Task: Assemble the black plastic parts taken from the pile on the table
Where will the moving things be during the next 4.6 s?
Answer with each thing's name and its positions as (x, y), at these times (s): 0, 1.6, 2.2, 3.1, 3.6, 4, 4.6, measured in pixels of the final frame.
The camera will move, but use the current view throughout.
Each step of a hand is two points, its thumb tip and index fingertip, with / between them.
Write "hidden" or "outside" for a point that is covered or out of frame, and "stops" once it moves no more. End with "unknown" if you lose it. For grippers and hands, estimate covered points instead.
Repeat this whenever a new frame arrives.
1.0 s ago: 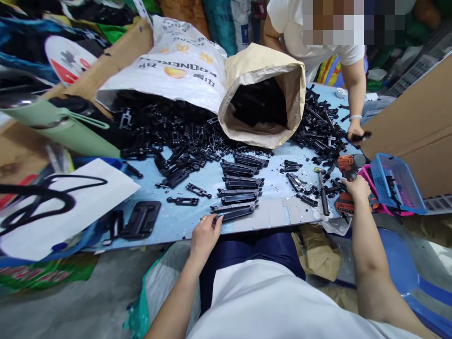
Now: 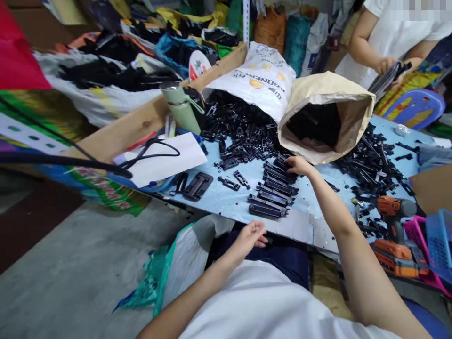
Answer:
green and white woven sack: (177, 266) (170, 274) (172, 256) stops
black slotted plastic bracket: (242, 179) (242, 179) (243, 180) (321, 200) (299, 199) hidden hidden
small black plastic pieces: (326, 188) (326, 188) (326, 188) (330, 189) (315, 187) hidden hidden
right hand: (287, 172)/(283, 164) (205, 255)/(213, 253) (300, 215)/(297, 213) (334, 197)/(334, 193) (318, 194)/(318, 186) (273, 158)/(279, 143) unknown

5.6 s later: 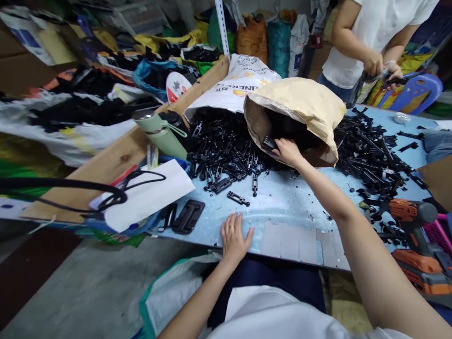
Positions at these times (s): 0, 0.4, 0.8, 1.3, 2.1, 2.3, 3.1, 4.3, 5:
long black plastic housing: (270, 144) (289, 208) (292, 246) (293, 235) (278, 234) (281, 235) (284, 235) (269, 235) (270, 235)
short black plastic link: hidden hidden (268, 215) (280, 229) (263, 235) (267, 237) (268, 241) hidden hidden
black plastic rod arm: hidden hidden hidden hidden hidden hidden hidden (302, 254) (292, 249)
left hand: (251, 224)/(243, 213) (255, 185)/(252, 182) (267, 217)/(268, 213) (282, 234)/(282, 222) (269, 235)/(262, 221) (272, 239)/(268, 222) (277, 241)/(280, 226) (287, 240)/(289, 232) (287, 238)/(288, 232)
right hand: (274, 151)/(274, 145) (285, 207)/(282, 202) (294, 225)/(310, 208) (291, 226)/(284, 213) (317, 184)/(314, 178) (342, 152)/(346, 149) (340, 180)/(337, 177) (311, 256)/(311, 247) (298, 254)/(301, 247)

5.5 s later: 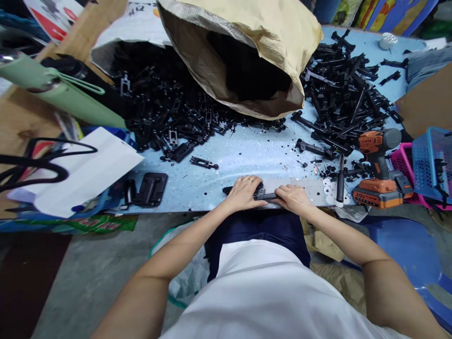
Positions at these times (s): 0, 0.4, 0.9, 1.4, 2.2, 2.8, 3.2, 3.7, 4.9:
long black plastic housing: (242, 189) (241, 192) (248, 185) (248, 185) (247, 184) (250, 186) (250, 186) (254, 186) (262, 180)
black plastic rod arm: (268, 197) (267, 194) (282, 185) (282, 185) (270, 187) (272, 189) (272, 188) (279, 187) (279, 181)
left hand: (267, 204)/(261, 184) (264, 198)/(259, 186) (247, 139)/(246, 135) (229, 156)/(229, 154) (223, 184)/(227, 182) (226, 188)/(234, 184) (224, 189)/(234, 185) (264, 195)/(259, 178) (263, 191)/(256, 173)
right hand: (271, 200)/(278, 195) (270, 193)/(275, 192) (276, 160)/(278, 157) (280, 143)/(279, 142) (267, 180)/(265, 184) (264, 178)/(265, 181) (267, 179)/(266, 182) (268, 193)/(263, 180) (273, 188)/(285, 177)

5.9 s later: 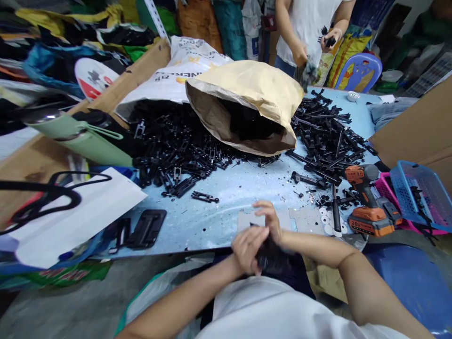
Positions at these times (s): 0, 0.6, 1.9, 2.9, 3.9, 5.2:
long black plastic housing: (267, 247) (242, 176) stops
long black plastic housing: hidden hidden (260, 212) (251, 215) (250, 217) (258, 216)
short black plastic link: hidden hidden (242, 209) (242, 204) hidden (251, 227)
black plastic rod arm: hidden hidden hidden hidden (274, 223) (288, 219)
left hand: (258, 266)/(266, 229) (212, 189)/(218, 179) (240, 212)/(242, 202) (239, 210)/(241, 197) (273, 230)/(268, 211) (244, 184)/(242, 183)
right hand: (266, 219)/(253, 213) (252, 136)/(247, 135) (254, 206)/(248, 197) (247, 212)/(241, 196) (275, 226)/(281, 220) (295, 192)/(295, 191)

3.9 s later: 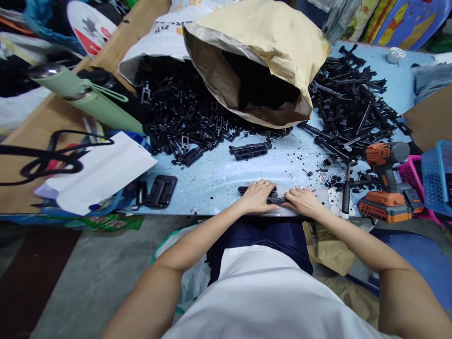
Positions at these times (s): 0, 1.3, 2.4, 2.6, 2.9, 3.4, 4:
long black plastic housing: (256, 191) (264, 192) (264, 193) (263, 193) (264, 192) (266, 193) (277, 264)
black plastic rod arm: (280, 201) (295, 198) (288, 199) (287, 198) (288, 198) (293, 196) (304, 270)
left hand: (278, 207)/(275, 188) (251, 158)/(250, 157) (244, 194)/(252, 189) (242, 194)/(252, 188) (247, 194)/(252, 187) (279, 205)/(276, 190) (248, 247)/(271, 243)
right hand: (281, 203)/(288, 198) (305, 171)/(306, 170) (276, 190)/(283, 193) (276, 191)/(284, 194) (277, 192)/(283, 195) (284, 202)/(279, 192) (296, 245)/(279, 237)

